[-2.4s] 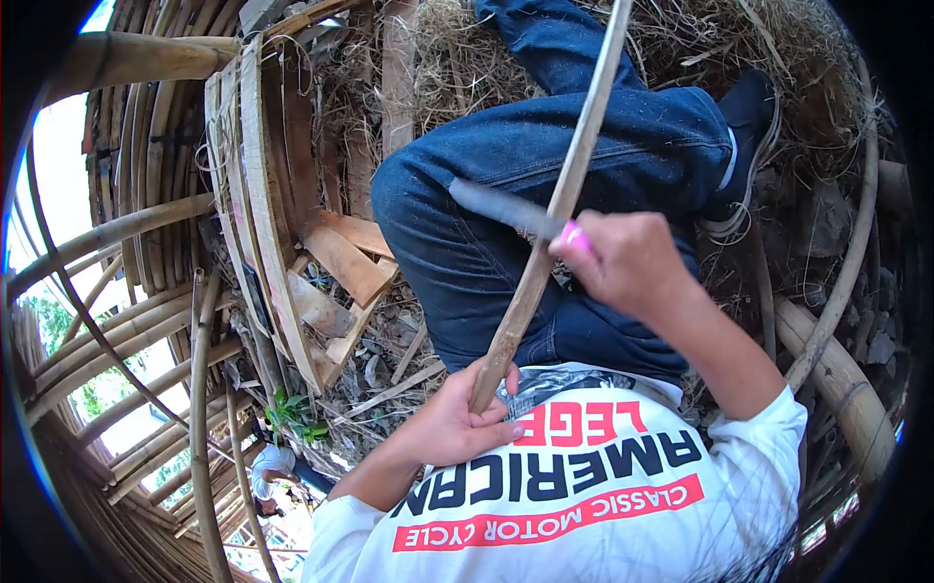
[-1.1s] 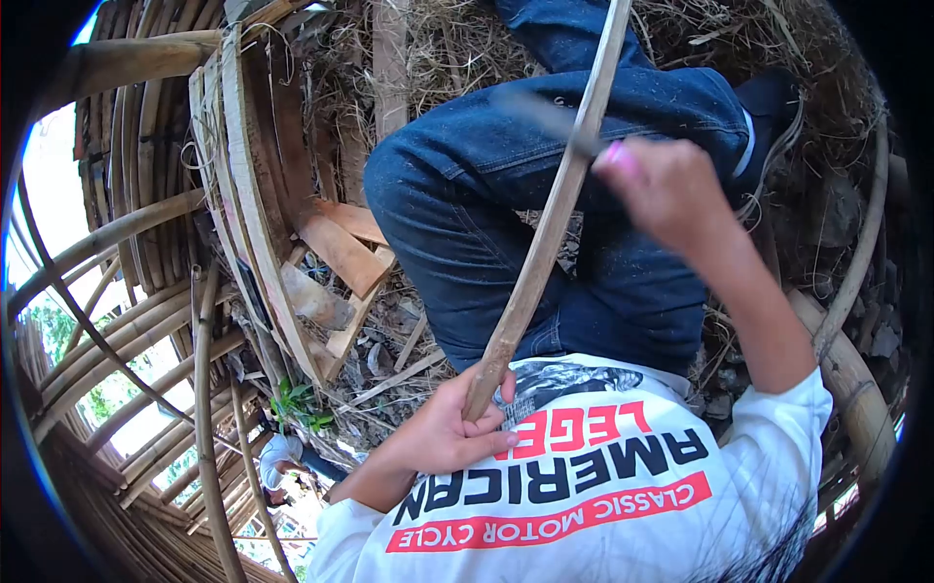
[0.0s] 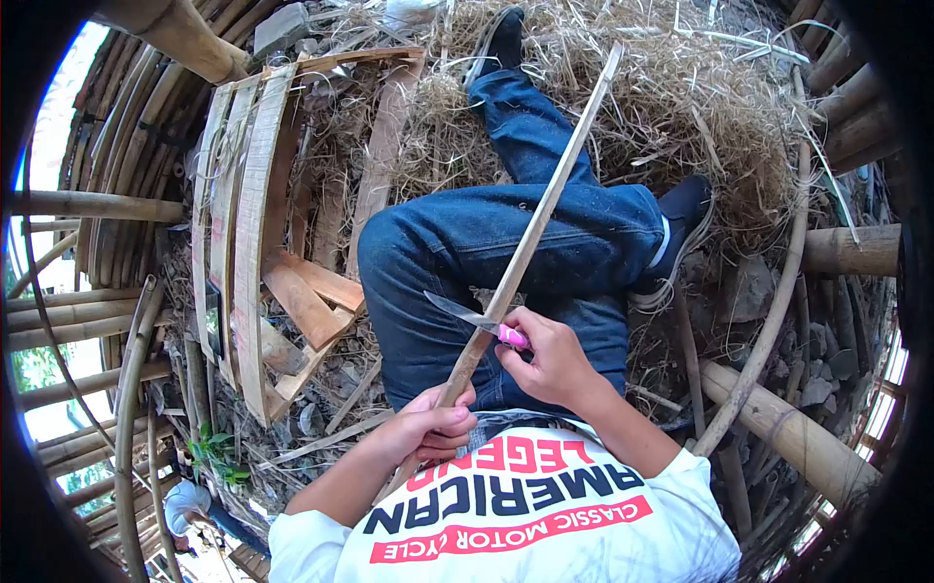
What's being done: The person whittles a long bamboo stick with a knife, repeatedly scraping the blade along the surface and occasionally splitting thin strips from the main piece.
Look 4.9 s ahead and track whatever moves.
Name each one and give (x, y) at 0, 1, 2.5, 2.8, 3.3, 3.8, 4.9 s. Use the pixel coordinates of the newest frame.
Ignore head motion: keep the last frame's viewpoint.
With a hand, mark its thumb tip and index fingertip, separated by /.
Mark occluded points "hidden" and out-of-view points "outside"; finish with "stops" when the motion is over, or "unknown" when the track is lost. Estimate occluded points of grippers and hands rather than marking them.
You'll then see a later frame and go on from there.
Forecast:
long bamboo stick: (524, 254) (534, 252) (541, 238) (548, 229) (543, 227) (535, 222) (533, 232)
pink-handled knife: (493, 326) (496, 336) (472, 359) (474, 349) (506, 292) (517, 254) (487, 326)
left hand: (466, 401)/(456, 403) (492, 412)/(473, 401) (485, 439)/(462, 417) (487, 432)/(462, 412) (490, 425)/(469, 405) (487, 418)/(469, 396) (489, 417)/(470, 396)
right hand: (504, 346)/(509, 329) (505, 338)/(521, 339) (492, 367)/(508, 359) (500, 354)/(511, 344) (523, 291)/(540, 292) (540, 260)/(553, 257) (502, 323)/(520, 319)

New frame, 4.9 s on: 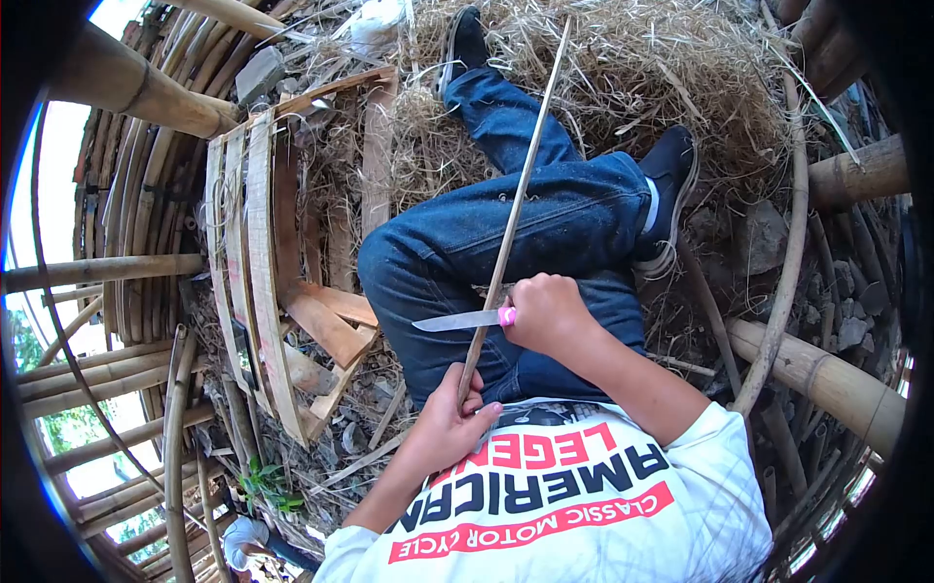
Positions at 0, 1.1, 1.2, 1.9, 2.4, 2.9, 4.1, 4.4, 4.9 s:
long bamboo stick: (514, 219) (514, 225) (515, 229) (515, 233) (509, 240) (512, 249) (507, 252) stops
pink-handled knife: (490, 318) (491, 326) (501, 312) (487, 332) (494, 309) (539, 220) (507, 274) (494, 296) (526, 229)
left hand: (500, 405)/(480, 387) (488, 398)/(473, 375) (490, 399)/(474, 376) (491, 397)/(473, 374) (484, 395)/(470, 373) (484, 405)/(469, 385) (493, 402)/(474, 383) stops
right hand: (504, 312)/(522, 306) (508, 331)/(523, 323) (518, 308)/(532, 303) (509, 332)/(525, 325) (513, 303)/(530, 294) (557, 232)/(575, 231) (513, 281)/(541, 285) (504, 301)/(533, 304) (529, 237)/(553, 249)

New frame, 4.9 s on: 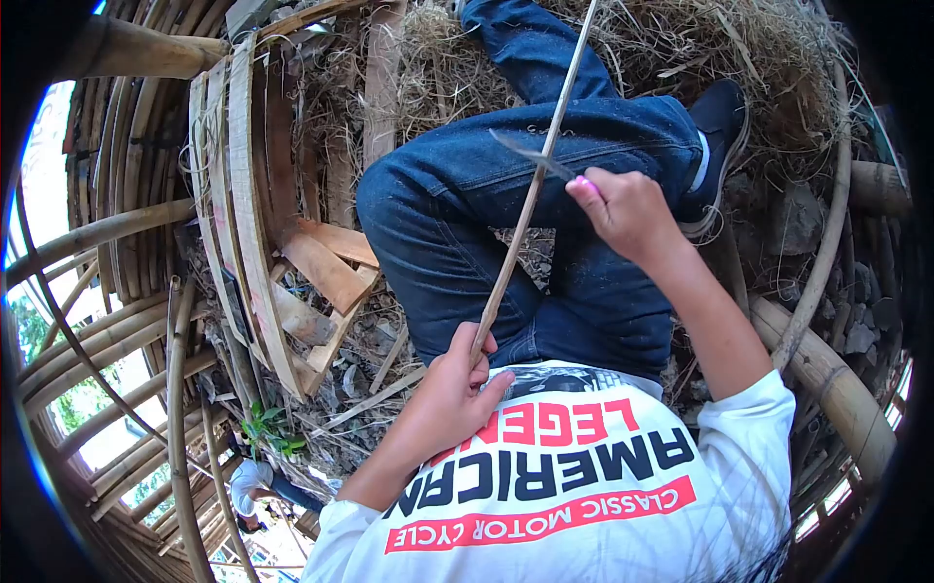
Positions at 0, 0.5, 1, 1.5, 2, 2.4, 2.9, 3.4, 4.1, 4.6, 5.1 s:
long bamboo stick: (533, 194) (530, 199) (532, 203) (531, 208) (525, 211) (521, 214) (519, 220) (521, 221) (521, 227) stops
pink-handled knife: (562, 172) (479, 301) (485, 304) (512, 282) (517, 285) (510, 278) (520, 284) (522, 285) (509, 272) (513, 275) (516, 277)
right hand: (566, 182)/(591, 198) (485, 316)/(513, 300) (491, 313)/(523, 297) (509, 299)/(544, 294) (516, 297)/(548, 299) (507, 290)/(539, 294) (517, 300)/(547, 301) (518, 304)/(549, 299) (504, 290)/(540, 281) (508, 292)/(545, 283) (509, 294)/(545, 287)

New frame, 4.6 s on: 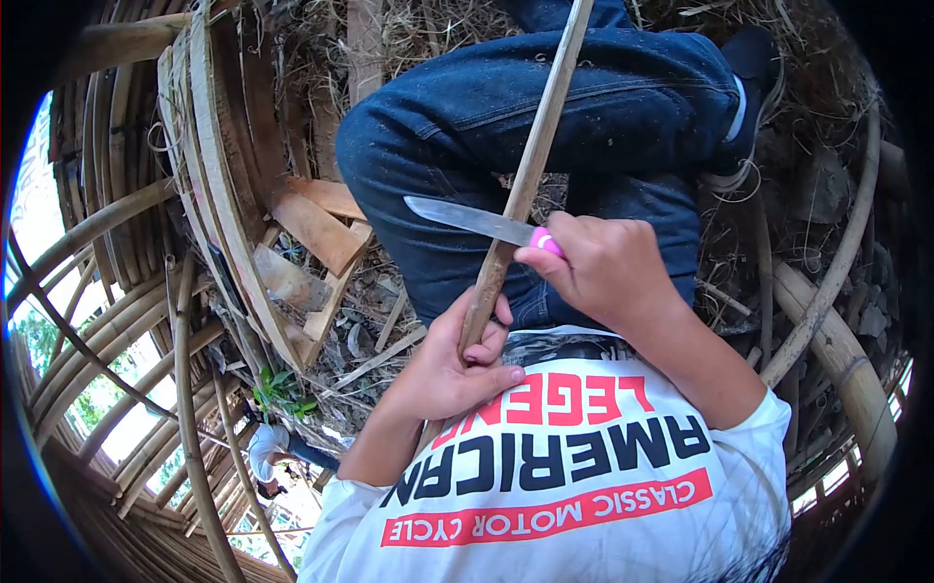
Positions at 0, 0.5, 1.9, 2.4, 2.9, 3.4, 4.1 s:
long bamboo stick: (530, 175) (530, 176) (525, 184) (529, 182) (523, 181) (526, 166) (536, 150)
pink-handled knife: (521, 233) (524, 235) (527, 231) (527, 204) (523, 177) (557, 163) (536, 183)
right hand: (516, 255)/(560, 241) (516, 258)/(560, 247) (518, 250)/(561, 235) (520, 224)/(561, 216) (519, 194)/(557, 198) (578, 179)/(575, 169) (556, 188)/(554, 182)

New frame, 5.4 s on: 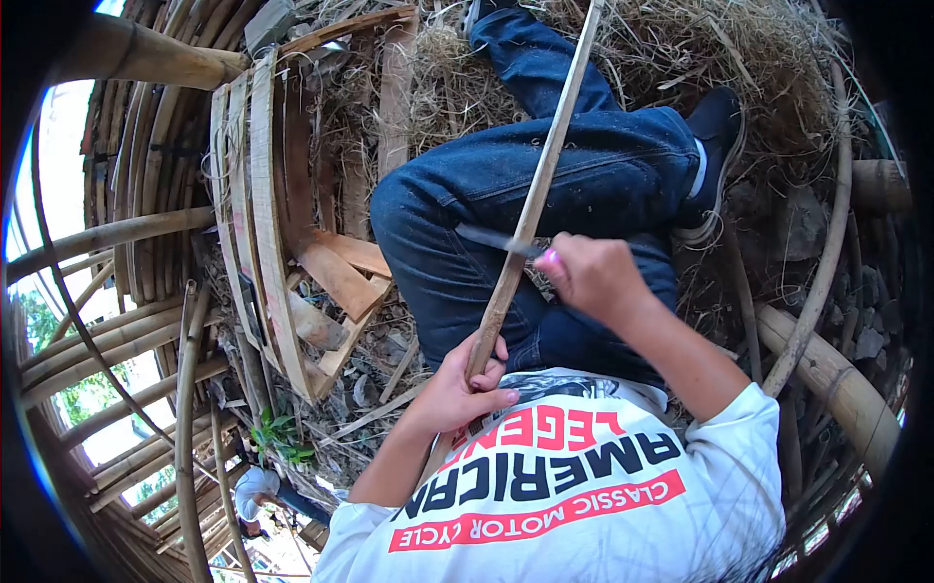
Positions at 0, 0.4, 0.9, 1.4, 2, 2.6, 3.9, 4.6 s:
pink-handled knife: (530, 251) (545, 230) (522, 243) (518, 240) (523, 221) (548, 180) (547, 173) (531, 181)
right hand: (535, 259)/(564, 257) (546, 239)/(571, 243) (528, 256)/(554, 249) (526, 248)/(556, 241) (528, 230)/(559, 228) (546, 192)/(576, 192) (547, 174)/(573, 178) (530, 188)/(556, 184)

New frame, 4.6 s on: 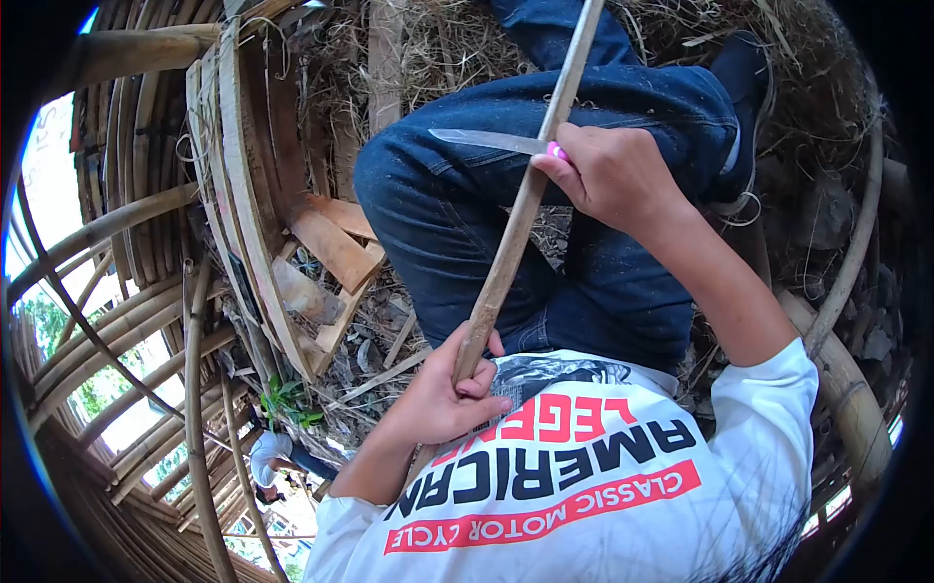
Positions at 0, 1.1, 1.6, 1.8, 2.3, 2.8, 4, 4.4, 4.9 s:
long bamboo stick: (528, 197) (536, 193) (528, 187) (512, 182) (483, 175) (494, 155) (437, 156) (418, 171) (428, 124)
pink-handled knife: (536, 147) (550, 144) (568, 108) (615, 119) (528, 220) (467, 221) (402, 209) (384, 221) (393, 168)
left hand: (511, 401)/(501, 346) (509, 415)/(508, 355) (503, 398)/(497, 355) (486, 375)/(481, 343) (430, 330)/(426, 320) (434, 308)/(428, 304) (402, 323)/(405, 321) (397, 345)/(400, 336) (415, 305)/(417, 312)
right hand: (535, 157)/(567, 150) (567, 146)/(598, 152) (580, 121)/(593, 133) (631, 136)/(621, 151) (544, 240)/(541, 232) (484, 232)/(502, 225) (388, 213)/(441, 216) (369, 228)/(428, 233) (397, 186)/(457, 173)

